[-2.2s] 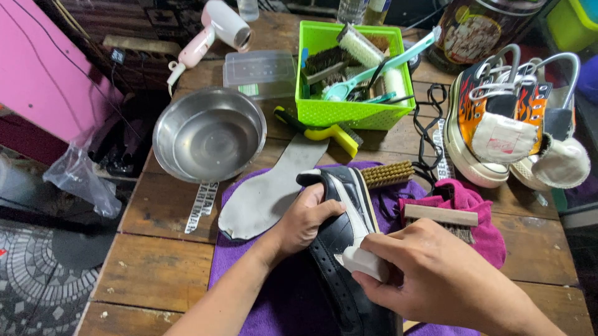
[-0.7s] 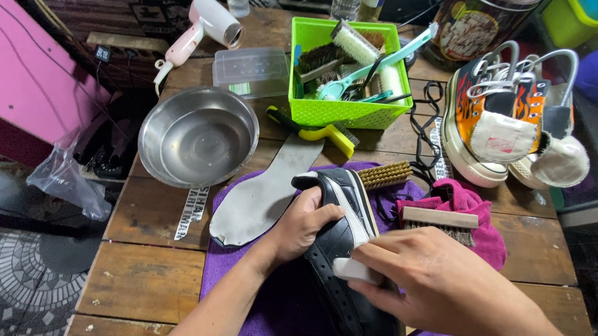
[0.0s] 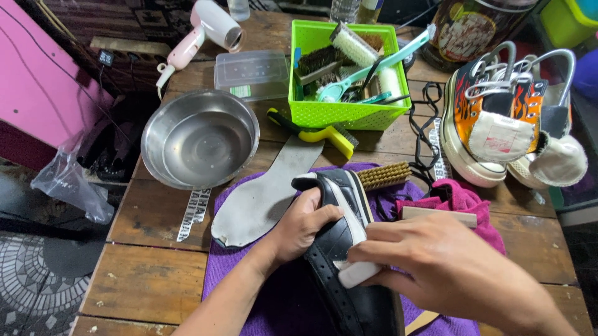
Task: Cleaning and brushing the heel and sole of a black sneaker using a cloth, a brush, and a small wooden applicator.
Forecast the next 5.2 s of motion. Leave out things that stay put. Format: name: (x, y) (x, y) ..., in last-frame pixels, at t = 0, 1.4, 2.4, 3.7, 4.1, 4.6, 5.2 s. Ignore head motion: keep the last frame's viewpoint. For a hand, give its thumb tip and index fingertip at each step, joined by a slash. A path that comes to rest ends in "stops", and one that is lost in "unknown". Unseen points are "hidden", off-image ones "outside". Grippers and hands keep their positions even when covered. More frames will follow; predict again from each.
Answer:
white cleaning sponge block: (360, 273) (379, 270) (383, 260) (381, 255) (378, 245) (387, 240) (375, 231)
right hand: (359, 278)/(356, 267) (367, 288)/(396, 278) (370, 271)/(409, 265) (370, 265)/(398, 261) (368, 253)/(400, 252) (372, 257)/(379, 245) (363, 243)/(403, 241)

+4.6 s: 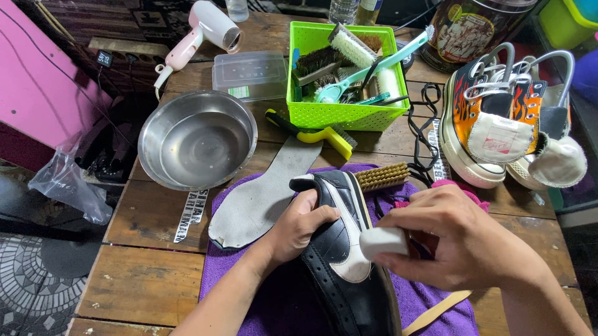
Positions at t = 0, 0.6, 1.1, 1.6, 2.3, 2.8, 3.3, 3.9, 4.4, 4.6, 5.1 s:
black sneaker with white swoosh: (348, 254) (347, 254) (347, 256) (345, 263) (344, 269) (340, 256) (335, 254) (350, 275) stops
white cleaning sponge block: (384, 244) (373, 234) (366, 233) (393, 259) (392, 298) stops
wooden block shoe brush: (415, 217) (415, 217) (415, 217) (415, 217) (480, 210) (367, 325) (352, 317) (348, 214) (344, 246) (331, 247) (349, 214)
left hand: (341, 209)/(334, 214) (341, 209)/(335, 214) (340, 209)/(338, 213) (332, 210)/(327, 210) (334, 211)/(328, 212) (336, 210)/(330, 212) (324, 186)/(334, 211) (304, 177)/(355, 189) (304, 174)/(347, 184) (301, 177)/(315, 187) (305, 174)/(348, 183)
right hand: (370, 260)/(377, 248) (361, 246)/(401, 245) (355, 245)/(392, 242) (402, 268)/(398, 247) (488, 229)/(465, 186) outside/(316, 300) (345, 334)/(317, 295) (353, 230)/(334, 211) (353, 259)/(334, 239) (338, 254)/(316, 235) (353, 239)/(353, 190)

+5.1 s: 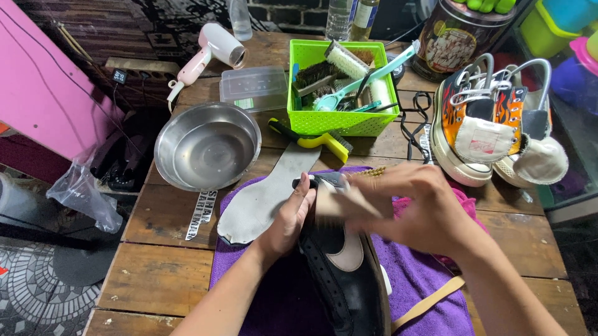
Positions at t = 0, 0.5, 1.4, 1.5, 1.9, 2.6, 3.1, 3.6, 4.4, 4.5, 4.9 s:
black sneaker with white swoosh: (345, 261) (343, 256) (337, 255) (336, 256) (333, 270) (330, 270) (330, 270) (362, 275) (371, 255) (362, 249) (349, 233)
wooden block shoe brush: (342, 204) (351, 217) (374, 249) (360, 202) (365, 213) (361, 210) (368, 205) (413, 187) (450, 185) (451, 187) (453, 193)
left hand: (304, 173)/(344, 182) (303, 174)/(318, 183) (326, 190)/(331, 206) (325, 193)/(323, 212) (313, 252)/(353, 220) (312, 253)/(341, 232) (315, 250)/(336, 229) (355, 276)/(347, 260) (367, 192)/(360, 214) (363, 198)/(360, 207) (345, 202)/(305, 213)
right hand: (346, 227)/(345, 183) (364, 240)/(344, 199) (395, 269)/(355, 234) (369, 224)/(356, 186) (380, 234)/(358, 196) (375, 225)/(360, 192) (380, 227)/(363, 191) (407, 207)/(425, 172) (447, 199)/(472, 174) (448, 197)/(473, 173) (454, 191)/(465, 180)

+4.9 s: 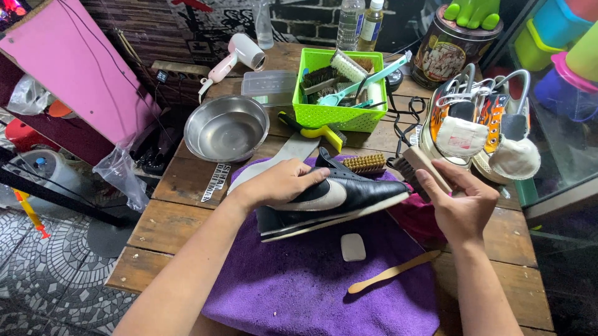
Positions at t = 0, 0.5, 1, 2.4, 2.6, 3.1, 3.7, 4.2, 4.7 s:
black sneaker with white swoosh: (331, 198) (326, 207) (329, 209) (331, 188) (330, 189) (337, 187) (332, 182) stops
wooden block shoe brush: (422, 174) (437, 184) (403, 204) (421, 199) (410, 205) (321, 252) (345, 205) (365, 166) (416, 228)
left hand: (329, 173)/(297, 179) (320, 177)/(299, 195) (314, 188)/(316, 205) (320, 167)/(332, 163) (320, 171)/(330, 164) (300, 188)/(307, 166) (292, 170)/(334, 163) (312, 184)/(332, 160) (333, 196)/(307, 192)
right hand: (422, 171)/(433, 162) (446, 176)/(446, 169) (401, 195)/(399, 184) (426, 186)/(409, 168) (405, 192)/(398, 186) (321, 252)/(301, 215) (342, 181)/(317, 178) (361, 157)/(372, 156) (405, 222)/(401, 191)

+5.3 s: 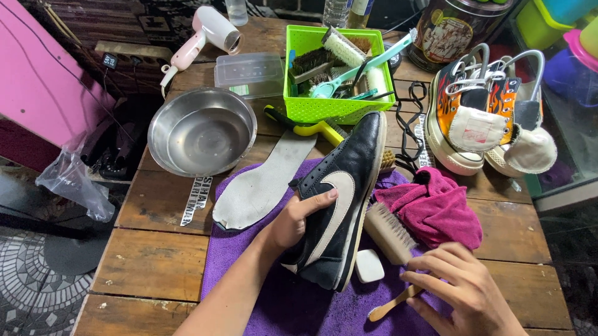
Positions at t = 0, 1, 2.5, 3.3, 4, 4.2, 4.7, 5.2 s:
black sneaker with white swoosh: (340, 199) (318, 207) (331, 211) (329, 212) (327, 216) (331, 217) (344, 228) (344, 225)
small wooden toothbrush: (404, 297) (225, 139) (231, 151) (233, 157) (248, 157) (271, 108) (430, 213) (391, 246)
left hand: (334, 192)/(347, 189) (306, 202)/(318, 200) (312, 186)/(325, 181) (303, 187)/(318, 183) (310, 183)/(328, 185) (326, 196)/(331, 194) (331, 230)/(342, 223) (337, 237)/(337, 227)
right hand: (407, 295)/(403, 279) (241, 142)/(249, 144) (258, 154)/(257, 157) (259, 160)/(261, 164) (266, 160)/(268, 162) (302, 139)/(293, 125) (440, 198)/(428, 211) (383, 259)/(401, 230)

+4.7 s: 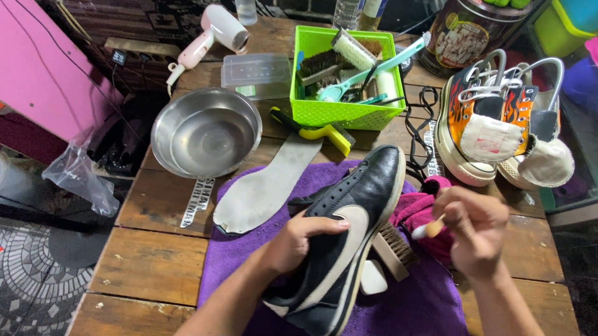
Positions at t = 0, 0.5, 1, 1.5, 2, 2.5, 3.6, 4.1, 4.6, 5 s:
small wooden toothbrush: (439, 226) (395, 261) (380, 246) (363, 270) (372, 257) (341, 289) (360, 267) (373, 252) (378, 248) (379, 241)
left hand: (334, 237)/(345, 230) (340, 245)/(341, 234) (340, 247)/(338, 251) (338, 246)/(340, 254) (336, 241)/(341, 248) (338, 244)/(341, 249) (336, 244)/(340, 249) (334, 245)/(338, 245) (337, 218)/(361, 225) (331, 219)/(352, 218)
right hand: (451, 210)/(437, 222) (387, 272)/(408, 242) (367, 256)/(397, 235) (346, 284)/(381, 259) (355, 261)/(396, 246) (317, 298)/(363, 279) (353, 276)/(385, 265) (359, 263)/(394, 247) (367, 256)/(399, 244) (366, 253)/(405, 237)

